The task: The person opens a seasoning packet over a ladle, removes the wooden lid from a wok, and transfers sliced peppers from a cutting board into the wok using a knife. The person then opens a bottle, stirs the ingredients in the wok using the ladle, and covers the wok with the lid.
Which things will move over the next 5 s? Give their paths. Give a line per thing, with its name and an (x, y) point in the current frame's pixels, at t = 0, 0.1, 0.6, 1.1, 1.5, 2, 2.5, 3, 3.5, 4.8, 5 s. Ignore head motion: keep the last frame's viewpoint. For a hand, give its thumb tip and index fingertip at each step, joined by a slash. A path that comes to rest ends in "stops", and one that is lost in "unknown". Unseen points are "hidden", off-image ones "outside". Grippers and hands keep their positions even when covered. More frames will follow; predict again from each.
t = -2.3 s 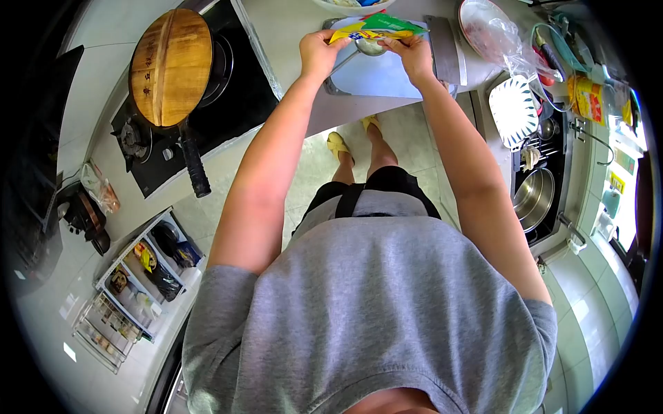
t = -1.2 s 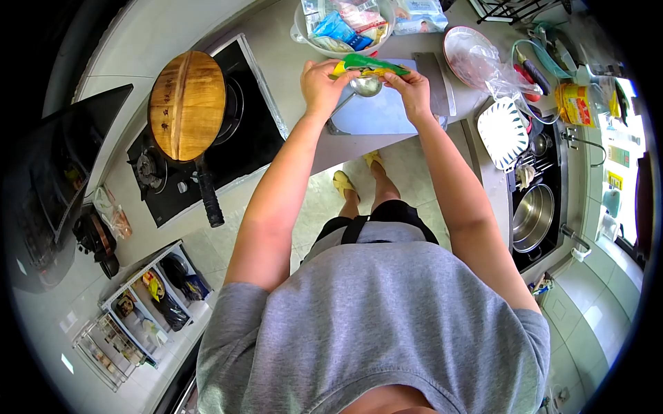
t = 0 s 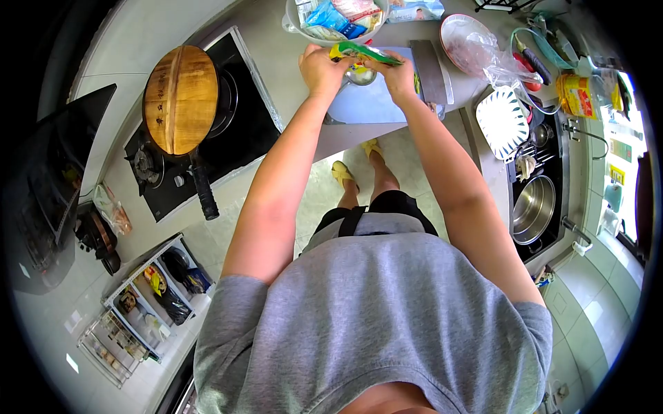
yellow and green seasoning packet: (363, 53) (362, 56) (372, 60) (366, 52) (368, 48) (372, 49) (393, 44) outside outside outside outside
left hand: (353, 61)/(342, 53) (351, 61)/(341, 52) (353, 68)/(343, 56) (347, 64)/(335, 55) (353, 67)/(337, 60) (356, 65)/(344, 50) (358, 63)/(348, 59) outside outside outside outside
right hand: (367, 64)/(374, 57) (367, 65)/(373, 57) (365, 66)/(366, 58) (371, 60)/(370, 57) (367, 61)/(367, 56) (373, 58)/(373, 53) (395, 62)/(390, 60) (381, 89)/(371, 85) (420, 93)/(413, 88) outside outside

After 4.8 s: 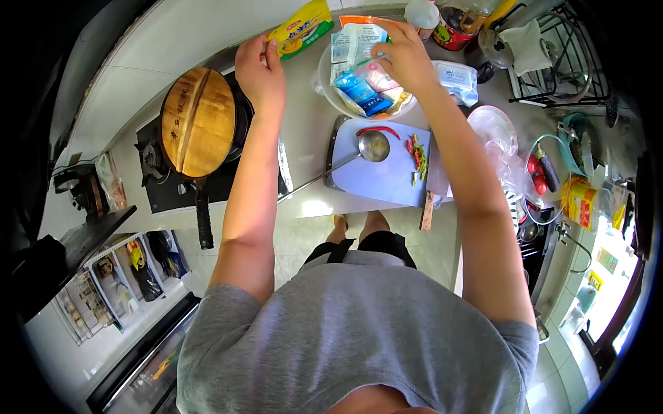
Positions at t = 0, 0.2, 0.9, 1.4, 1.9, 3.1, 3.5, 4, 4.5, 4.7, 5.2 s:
yellow and green seasoning packet: (300, 29) (299, 29) (343, 38) (324, 49) stops
long steel ladle: (337, 167) (337, 167) (337, 167) (335, 169) (340, 180) (339, 246) (335, 243) (269, 230) (179, 215) (178, 216) (183, 178)
round wooden lid: (197, 122) (197, 122) (197, 122) (197, 122) (197, 122) (196, 123) (193, 125) (125, 194) (130, 217) (134, 215) (140, 207)
white and orange plastic packet: (357, 40) (352, 40) (374, 46) (361, 48) stops
left hand: (273, 42)/(269, 40) (271, 45)/(266, 43) (321, 43)/(313, 33) (308, 187)/(302, 182) (309, 215)/(305, 209) (188, 139)/(181, 133) (181, 134)/(176, 134) (121, 210)/(117, 209) (130, 227)/(130, 232) (131, 223)/(132, 226) (138, 214)/(139, 218)
right hand: (382, 57)/(382, 53) (374, 54)/(370, 51) (386, 63)/(386, 51) (413, 164)/(418, 156) (351, 219)/(348, 214) (352, 309)/(345, 298) (350, 307)/(344, 296) (323, 283)/(311, 271) (221, 245)/(219, 233) (209, 246)/(208, 238) (213, 228)/(217, 217)

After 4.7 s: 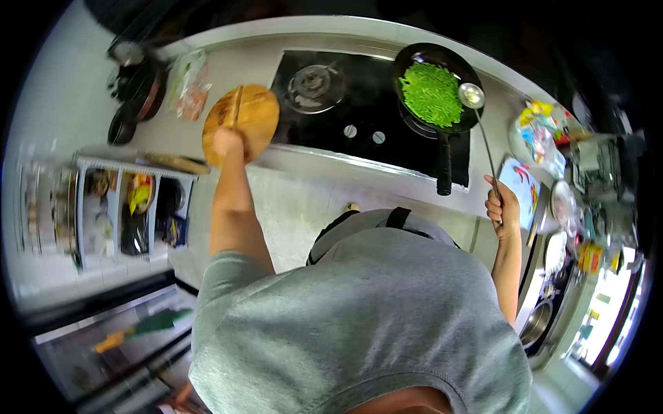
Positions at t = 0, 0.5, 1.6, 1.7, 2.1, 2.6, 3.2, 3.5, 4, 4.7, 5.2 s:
long steel ladle: (486, 144) (470, 121) (466, 139) (469, 126) (477, 118) (490, 126) (483, 127) (455, 119) (462, 135) (466, 146) (466, 146)
left hand: (231, 130)/(227, 135) (235, 129)/(231, 135) (448, 175)/(447, 187) (447, 175)/(444, 187) (432, 170)/(426, 180) (432, 171)/(427, 181) (436, 173)/(430, 182) (433, 172)/(428, 183) (433, 172)/(429, 182) (427, 170)/(423, 178) (421, 183)/(400, 180)
right hand: (499, 184)/(487, 180) (474, 176)/(471, 171) (493, 184)/(490, 170) (493, 167)/(489, 155) (500, 153)/(495, 143) (532, 171)/(526, 154) (494, 166)/(493, 152) (473, 154)/(466, 145) (497, 181)/(491, 168) (501, 202)/(507, 185) (533, 234)/(541, 230)

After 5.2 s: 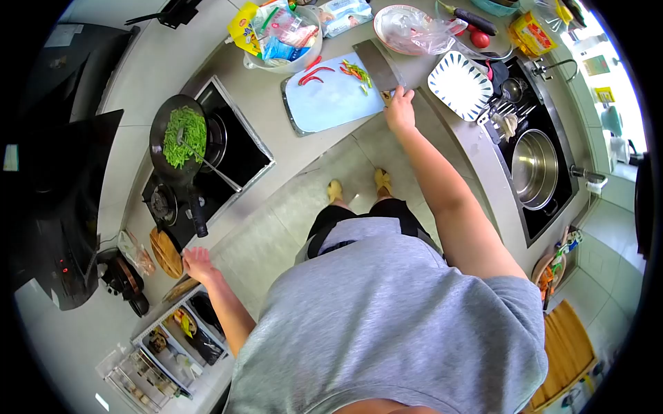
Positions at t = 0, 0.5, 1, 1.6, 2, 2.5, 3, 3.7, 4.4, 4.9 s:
cleaver with wooden handle: (378, 70) (389, 78) (385, 84) (362, 89) (254, 114) (173, 147) (175, 146) (363, 89) (370, 85) (370, 85)
sliced red and green peppers: (356, 73) (356, 73) (363, 79) (352, 74) (245, 83) (186, 143) stops
left hand: (184, 249)/(189, 248) (321, 119)/(318, 106) (359, 71)/(353, 59) (353, 73)/(341, 63) (231, 96)/(221, 93) (129, 185)/(131, 177) (162, 152)/(154, 139) (154, 175)/(155, 189) (281, 131)/(288, 126) (240, 154)/(257, 148)
right hand: (391, 107)/(397, 91) (405, 120)/(403, 121) (397, 122)/(394, 121) (373, 122)/(372, 126) (287, 139)/(290, 145) (191, 159)/(192, 156) (184, 162)/(188, 162) (368, 128)/(368, 112) (301, 126)/(296, 101) (326, 31)/(329, 32)

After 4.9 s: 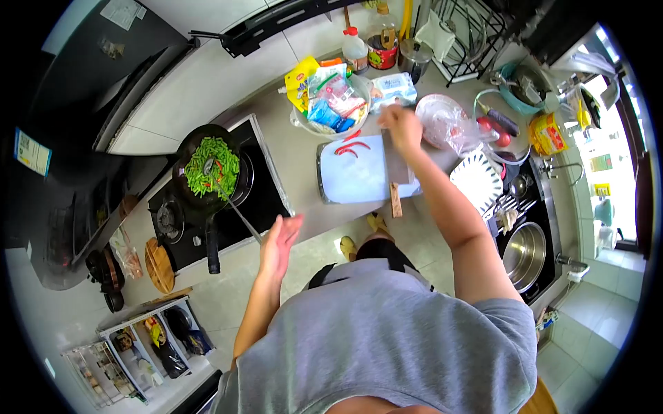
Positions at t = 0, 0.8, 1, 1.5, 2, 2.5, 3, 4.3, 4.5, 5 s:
soy sauce bottle: (382, 47) (382, 44) (384, 28) (370, 165) (341, 289) (351, 281) (350, 272) (250, 188) (248, 184) (248, 177)
gold bottle cap: (382, 8) outside outside (317, 165) (263, 383) (297, 391) (259, 352) (140, 303) (138, 299) (137, 297)
left hand: (281, 220)/(295, 216) (283, 282)/(285, 279) (283, 275)/(285, 273) (269, 266)/(261, 248) (303, 323)/(306, 312) (324, 329)/(319, 323) (258, 308)/(275, 298) (159, 286)/(165, 281) (158, 284)/(165, 279) unknown
right hand: (381, 120)/(382, 120) (386, 26)/(389, 28) (390, 15)/(393, 16) (382, 171)/(381, 171) (341, 312)/(342, 309) (356, 313)/(361, 309) (359, 302)/(358, 299) (199, 192)/(222, 186) (198, 187)/(216, 182) (199, 180)/(214, 173)

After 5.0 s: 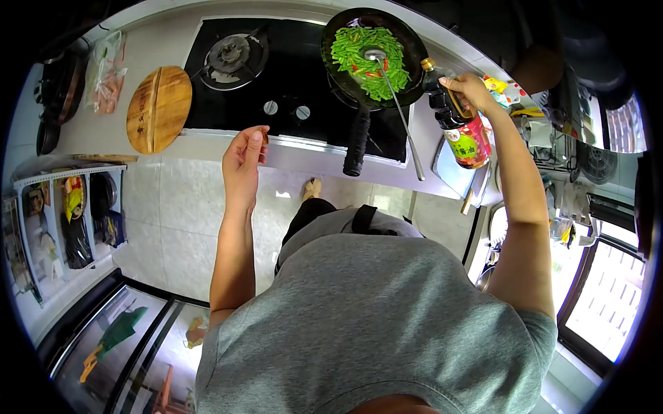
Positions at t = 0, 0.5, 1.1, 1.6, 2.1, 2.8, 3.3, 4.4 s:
soy sauce bottle: (458, 120) (459, 117) (459, 115) (456, 119) (452, 118) (482, 186) (497, 214) (558, 185)
gold bottle cap: (268, 140) (263, 137) (264, 137) (271, 134) (338, 96) (494, 146) (513, 178) (584, 172)
right hand: (440, 81)/(458, 94) (437, 76)/(454, 88) (434, 74)/(455, 85) (440, 75)/(459, 89) (456, 86)/(469, 108) (482, 180)/(485, 192) (498, 211)/(500, 223) (576, 191)/(567, 195)

